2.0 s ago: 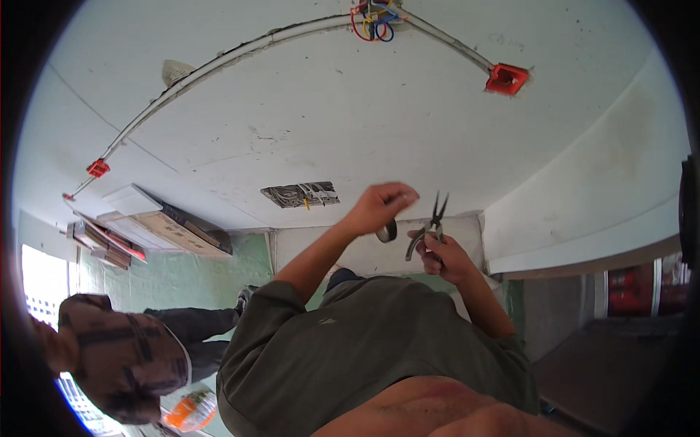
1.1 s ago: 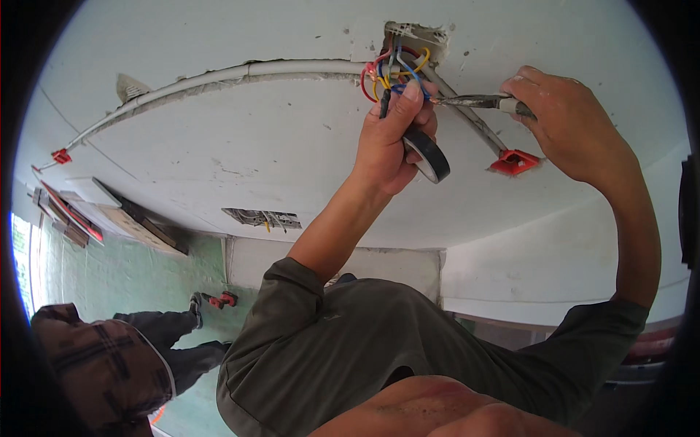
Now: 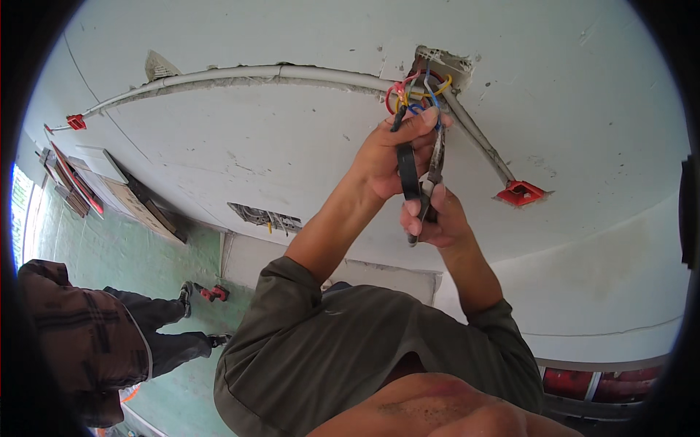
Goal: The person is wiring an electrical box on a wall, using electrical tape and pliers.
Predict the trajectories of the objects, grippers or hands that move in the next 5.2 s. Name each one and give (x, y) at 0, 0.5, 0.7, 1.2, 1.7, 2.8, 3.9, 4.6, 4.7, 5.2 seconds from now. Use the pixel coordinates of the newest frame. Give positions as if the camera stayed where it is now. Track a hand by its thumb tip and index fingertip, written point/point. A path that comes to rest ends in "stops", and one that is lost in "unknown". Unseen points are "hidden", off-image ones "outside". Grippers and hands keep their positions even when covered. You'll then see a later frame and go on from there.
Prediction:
black electrical tape roll: (408, 172) (422, 179) (428, 180) (421, 178) (414, 175) (422, 179) (423, 181) (420, 180) (419, 181) (435, 175)
needle-nose pliers: (434, 173) (505, 168) (499, 141) (502, 140) (449, 184) (499, 139) (496, 154) (497, 141) (497, 144) (472, 174)
bunch of blue wires: (434, 107) (444, 120) (445, 116) (447, 122) (444, 119) (451, 124) (446, 127) (443, 124) (444, 123) (449, 119)
left hand: (431, 102)/(443, 114) (440, 118)/(449, 124) (441, 118)/(449, 122) (432, 111)/(453, 122) (435, 112)/(452, 120) (442, 116)/(454, 127) (442, 117)/(452, 125) (436, 116)/(451, 125) (436, 119)/(454, 124) (437, 114)/(454, 120)
right hand: (443, 189)/(415, 207) (510, 188)/(510, 163) (537, 153)/(533, 127) (526, 140)/(531, 126) (449, 196)/(422, 222) (538, 132)/(536, 119) (509, 165)/(517, 150) (527, 157)/(522, 137) (522, 159)/(520, 140) (470, 213)/(463, 212)

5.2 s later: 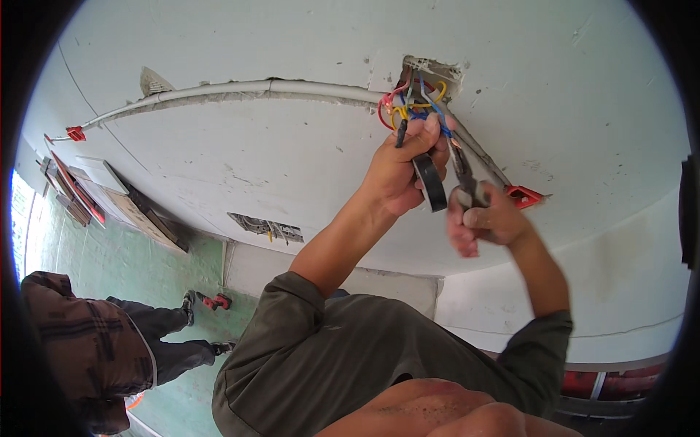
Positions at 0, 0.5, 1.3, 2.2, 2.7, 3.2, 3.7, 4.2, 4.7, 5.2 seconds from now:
black electrical tape roll: (429, 182) (426, 184) (438, 188) (413, 181) (412, 174) (424, 170) (426, 180) (419, 178) (429, 179) (435, 182)
needle-nose pliers: (466, 180) (462, 181) (508, 150) (445, 192) (467, 215) (459, 190) (449, 198) (445, 189) (461, 182) (462, 176)
bunch of blue wires: (443, 125) (441, 124) (451, 131) (443, 130) (426, 119) (431, 120) (443, 128) (438, 127) (447, 125) (456, 125)
left hand: (429, 121)/(447, 127) (430, 117)/(446, 127) (443, 120)/(459, 131) (431, 113)/(449, 127) (416, 114)/(431, 105) (432, 108)/(435, 110) (448, 120)/(449, 129) (440, 120)/(444, 126) (446, 119)/(455, 123) (452, 114)/(465, 123)
right hand: (464, 220)/(458, 219) (462, 199)/(441, 198) (545, 165)/(537, 142) (466, 208)/(443, 230) (477, 237)/(441, 236) (460, 210)/(428, 215) (448, 216)/(412, 215) (453, 208)/(415, 213) (456, 193)/(438, 206) (449, 181)/(455, 179)

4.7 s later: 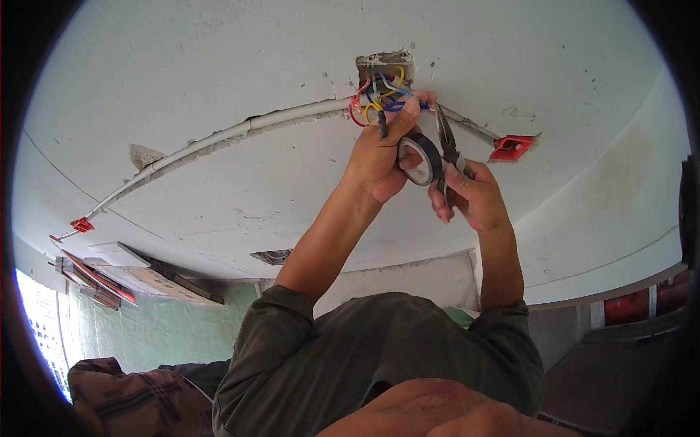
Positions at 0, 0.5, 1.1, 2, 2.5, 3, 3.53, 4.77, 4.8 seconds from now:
needle-nose pliers: (450, 152) (450, 146) (448, 143) (452, 135) (460, 151) (461, 150) (450, 163) (496, 114) (495, 114)
bunch of blue wires: (418, 105) (426, 102) (428, 105) (433, 103) (433, 105) (431, 107) (425, 108) (430, 107) (431, 107)
left hand: (413, 100)/(424, 100) (418, 94)/(434, 97) (418, 96)/(433, 102) (420, 97)/(440, 104) (421, 101)/(437, 105) (420, 98)/(436, 107) (419, 101)/(433, 106) (425, 103)/(440, 110) (425, 103)/(441, 110)
right hand: (448, 164)/(437, 181) (440, 154)/(446, 151) (441, 153)/(453, 134) (438, 147)/(454, 133) (448, 158)/(457, 152) (447, 162)/(455, 174) (445, 173)/(440, 194) (532, 113)/(526, 93) (534, 112)/(529, 93)

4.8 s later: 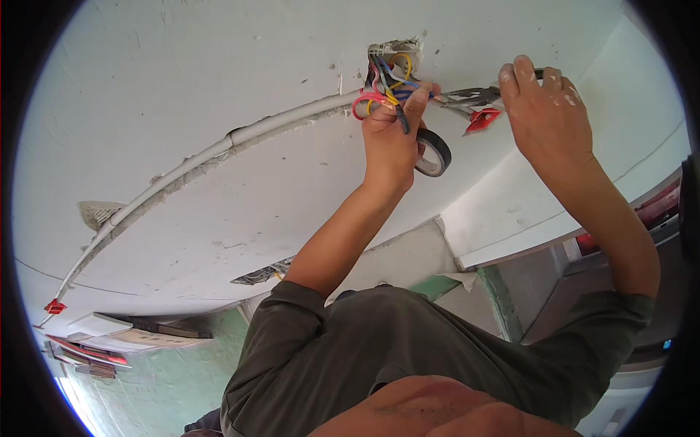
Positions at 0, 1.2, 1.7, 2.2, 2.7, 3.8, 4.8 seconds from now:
black electrical tape roll: (431, 153) (416, 158) (409, 159) (410, 159) (409, 157) (406, 160) (421, 153)
needle-nose pliers: (487, 95) (439, 140) (440, 124) (440, 119) (441, 134) (440, 157) (465, 91)
left hand: (422, 90)/(434, 95) (409, 91)/(416, 96) (397, 91)/(408, 101) (397, 90)/(408, 97) (398, 93)/(409, 99) (401, 92)/(408, 95) (419, 89)/(433, 98)
right hand: (523, 91)/(520, 75) (449, 153)/(430, 178) (451, 144)/(446, 147) (448, 136)/(453, 142) (446, 149)/(441, 164) (459, 180)/(430, 192) (500, 80)/(487, 68)

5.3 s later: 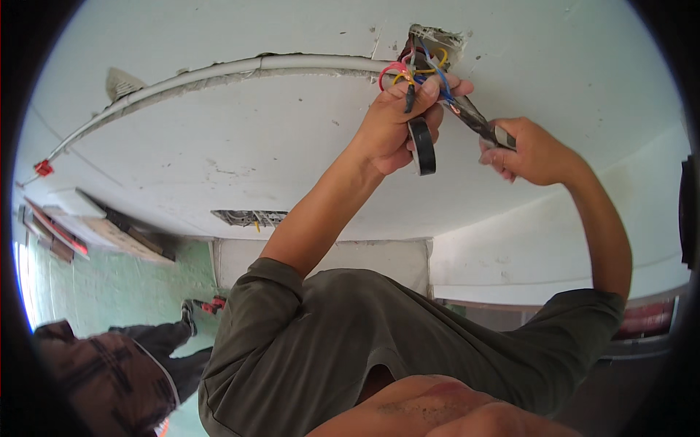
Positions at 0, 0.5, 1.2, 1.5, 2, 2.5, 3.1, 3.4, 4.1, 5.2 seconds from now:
black electrical tape roll: (422, 146) (425, 144) (431, 144) (436, 143) (428, 160) (276, 298) (264, 363) (275, 391) (288, 383) (284, 255)
needle-nose pliers: (486, 130) (435, 140) (484, 135) (487, 132) (477, 169) (392, 258) (309, 257) (268, 229) (272, 219) hidden
left hand: (436, 77)/(457, 85) (428, 75)/(435, 86) (436, 75)/(447, 90) (441, 74)/(457, 93) (439, 89)/(453, 101) (265, 285)/(269, 287) (249, 355)/(252, 357) (260, 384)/(263, 385) (272, 377)/(276, 376) (281, 267)/(280, 254)
right hand: (489, 159)/(498, 155) (462, 172)/(439, 174) (494, 158)/(490, 161) (487, 152)/(498, 165) (468, 185)/(460, 186) (385, 265)/(386, 260) (300, 256)/(299, 252) (259, 233)/(262, 226) (260, 226)/(271, 214) (308, 255)/(306, 245)

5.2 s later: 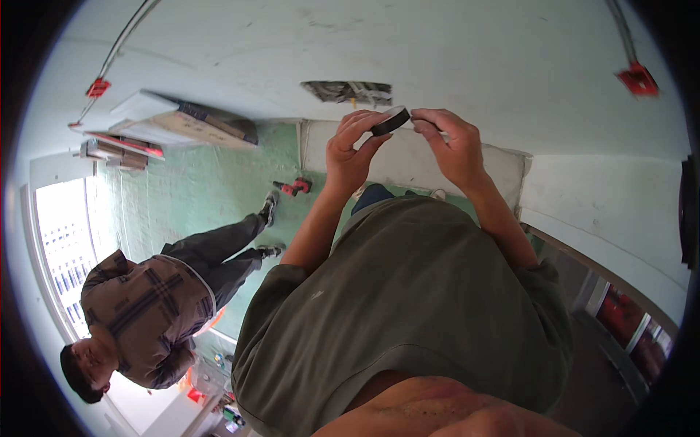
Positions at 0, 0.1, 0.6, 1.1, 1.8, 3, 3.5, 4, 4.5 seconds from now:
black electrical tape roll: (389, 120) (425, 118) (537, 123) (571, 63) outside (596, 0) outside hidden (583, 17)
left hand: (384, 135)/(385, 118) (414, 132)/(422, 114) (522, 134)/(540, 113) (558, 48)/(561, 42) outside (585, 2)/outside outside unknown
right hand: (420, 123)/(418, 111) (452, 123)/(453, 112) (558, 127)/(560, 123) (594, 69)/(585, 69) unknown

